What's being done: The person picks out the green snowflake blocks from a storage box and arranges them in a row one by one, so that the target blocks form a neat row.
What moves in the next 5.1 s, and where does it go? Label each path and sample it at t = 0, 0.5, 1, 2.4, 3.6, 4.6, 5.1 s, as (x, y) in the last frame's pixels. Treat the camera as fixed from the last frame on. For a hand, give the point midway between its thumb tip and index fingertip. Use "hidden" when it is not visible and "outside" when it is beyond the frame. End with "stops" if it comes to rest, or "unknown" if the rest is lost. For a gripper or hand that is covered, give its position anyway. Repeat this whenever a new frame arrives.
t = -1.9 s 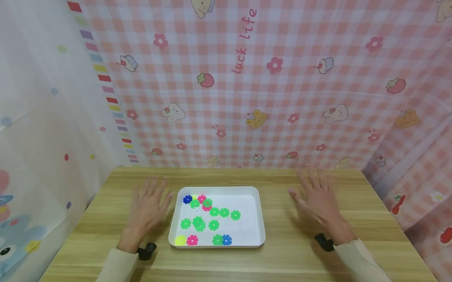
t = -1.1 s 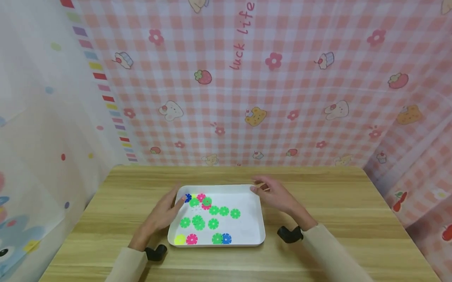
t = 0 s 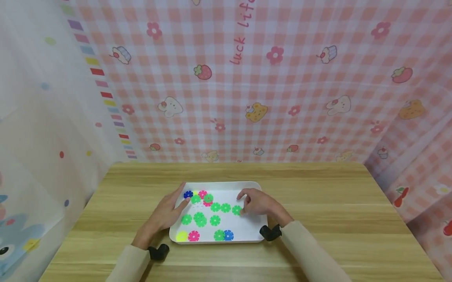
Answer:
green snowflake block: (237, 210) (238, 210) (237, 215) (275, 200) stops
right hand: (237, 204) (237, 207) (236, 210) (273, 195) (270, 190) (226, 201) (224, 205)

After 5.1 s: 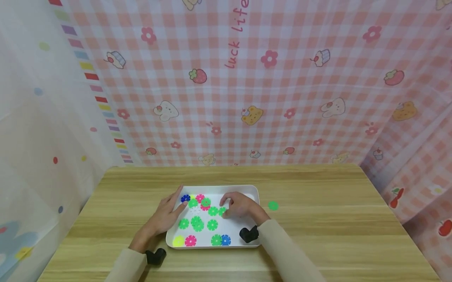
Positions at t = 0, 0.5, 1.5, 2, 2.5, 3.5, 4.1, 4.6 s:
green snowflake block: (222, 211) (223, 211) (227, 199) (249, 192) (278, 191) (284, 203) stops
right hand: (221, 209) (222, 209) (225, 197) (246, 189) (274, 188) (280, 199) (280, 194) (258, 178)

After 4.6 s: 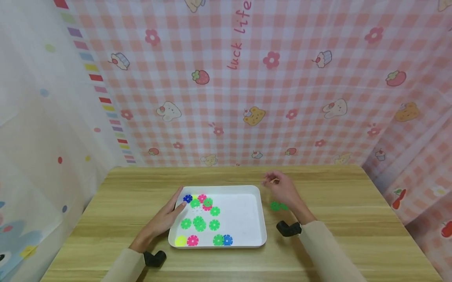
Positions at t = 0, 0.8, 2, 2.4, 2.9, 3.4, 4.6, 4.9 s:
green snowflake block: (208, 202) (208, 202) (208, 203) (210, 205) (222, 197) (246, 189) (296, 203) (295, 204)
right hand: (260, 179) (217, 199) (208, 201) (211, 201) (222, 193) (245, 184) (292, 196) (293, 197)

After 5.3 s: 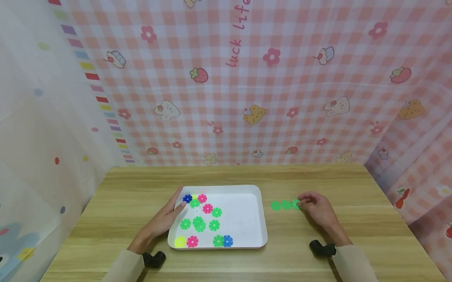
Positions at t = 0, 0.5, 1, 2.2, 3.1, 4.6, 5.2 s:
green snowflake block: (217, 212) (217, 212) (217, 212) (217, 212) (217, 213) (232, 202) (277, 193)
right hand: (294, 198) (294, 198) (287, 186) (218, 202) (215, 207) (230, 195) (275, 188)

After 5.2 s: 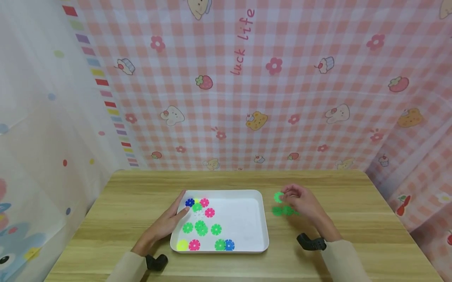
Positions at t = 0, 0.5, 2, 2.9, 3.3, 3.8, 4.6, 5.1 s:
green snowflake block: (279, 197) (303, 205) (309, 210) stops
right hand: (277, 193) (300, 198) (306, 204) (284, 191) (248, 191) (213, 201) (195, 202) (196, 204)

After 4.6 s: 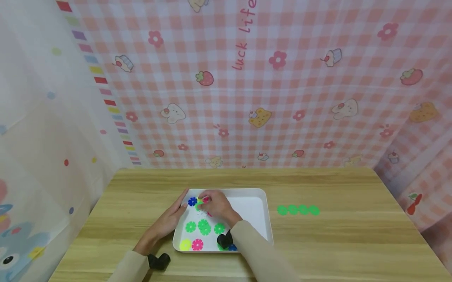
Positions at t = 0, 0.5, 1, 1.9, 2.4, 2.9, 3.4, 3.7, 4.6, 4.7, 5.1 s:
green snowflake block: (199, 205) (201, 206) (201, 207) (208, 209) (221, 199) (250, 189) (287, 189) (307, 193) (327, 207) stops
right hand: (198, 200) (199, 203) (200, 204) (206, 203) (218, 195) (246, 185) (283, 185) (302, 187) (321, 200) (321, 201) (319, 203)

